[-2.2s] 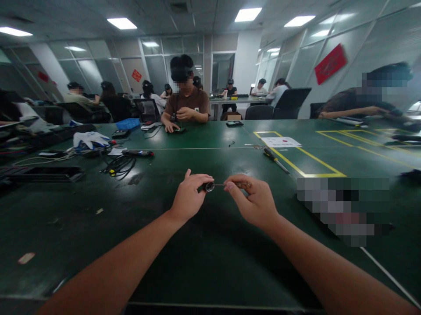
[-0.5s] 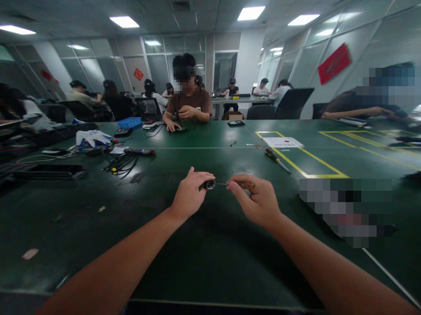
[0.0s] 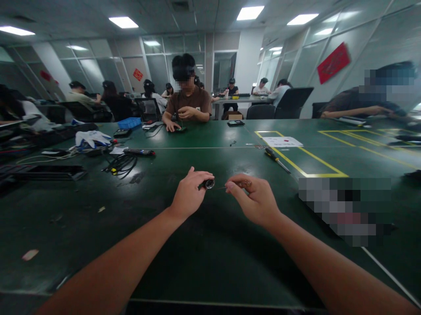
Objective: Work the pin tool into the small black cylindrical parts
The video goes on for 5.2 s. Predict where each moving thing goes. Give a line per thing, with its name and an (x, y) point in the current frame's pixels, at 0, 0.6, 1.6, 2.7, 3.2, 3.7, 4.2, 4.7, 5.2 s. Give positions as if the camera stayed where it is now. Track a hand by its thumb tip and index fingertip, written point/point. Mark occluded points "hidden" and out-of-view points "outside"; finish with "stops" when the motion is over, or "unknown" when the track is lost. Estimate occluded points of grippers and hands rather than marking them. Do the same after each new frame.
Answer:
small black cylindrical part with silver rim: (208, 184) (208, 185) (209, 184) (208, 184) (205, 182) (206, 182) (204, 184) (199, 188) (201, 191)
pin tool with amber handle: (238, 185) (238, 183) (236, 185) (234, 186) (231, 189) (230, 189) (228, 189) (231, 184) (232, 184)
left hand: (206, 183)/(215, 179) (208, 184)/(215, 179) (208, 184)/(216, 177) (205, 183)/(216, 178) (202, 181)/(211, 178) (204, 181)/(211, 178) (202, 185)/(209, 180) (195, 188)/(203, 183) (193, 193)/(198, 191)
right hand: (228, 183)/(225, 187) (228, 181)/(225, 184) (227, 184)/(223, 185) (224, 186)/(220, 186) (221, 189)/(215, 188) (221, 190)/(214, 188) (219, 190)/(213, 189) (223, 184)/(220, 184) (223, 183)/(220, 184)

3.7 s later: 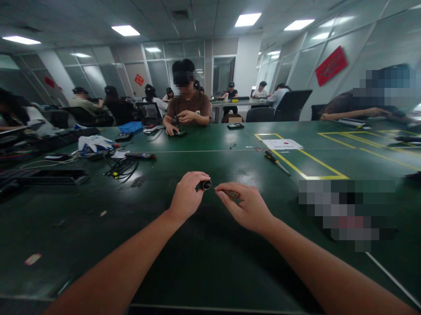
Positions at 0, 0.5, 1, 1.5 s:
small black cylindrical part with silver rim: (205, 186) (204, 188) (199, 191) (201, 194)
left hand: (204, 185)/(210, 181) (202, 188)/(209, 183) (195, 192)/(203, 186) (193, 197)/(198, 194)

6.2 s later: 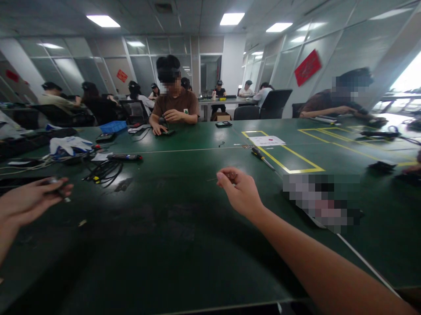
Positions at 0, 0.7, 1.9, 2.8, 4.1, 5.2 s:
small black cylindrical part with silver rim: hidden (209, 193) (210, 200) (210, 202) (208, 200) (206, 199)
pin tool with amber handle: (227, 178) (241, 180) (230, 183) (224, 186) stops
right hand: (218, 174)/(217, 177) (239, 168)/(236, 179) (220, 179)/(223, 186) (214, 186)/(217, 191) (215, 183)/(218, 189) (217, 179)/(220, 188)

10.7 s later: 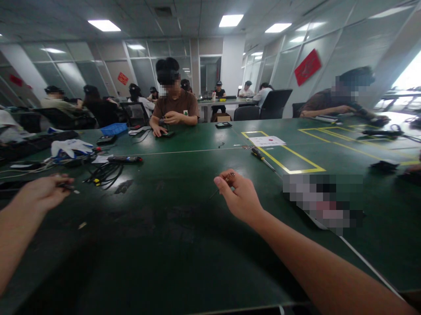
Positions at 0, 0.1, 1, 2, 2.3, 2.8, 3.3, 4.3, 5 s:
small black cylindrical part with silver rim: hidden (110, 178) (207, 195) (203, 194) (201, 192) (194, 187) (195, 187) (191, 188) (191, 186)
pin tool with amber handle: (226, 183) (225, 183) (230, 184) (225, 187) (223, 191) (221, 181) (221, 180) (218, 191) (216, 187)
right hand: (215, 177)/(219, 186) (217, 176)/(220, 184) (221, 181)/(222, 186) (215, 186)/(217, 189) (211, 191)/(211, 194) (217, 177)/(213, 179) (221, 173)/(219, 177) (208, 192)/(202, 191) (213, 184)/(209, 184)

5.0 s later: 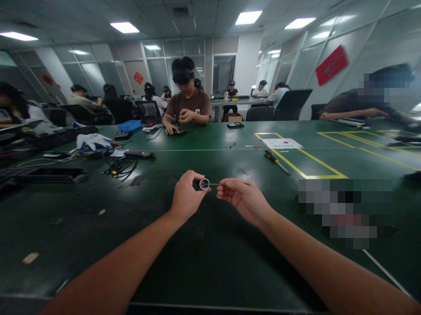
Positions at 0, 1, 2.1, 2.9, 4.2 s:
right hand: (227, 183)/(223, 183) (231, 181)/(227, 183) (230, 183)/(227, 184) (224, 188)/(219, 192) (227, 185)/(224, 186)

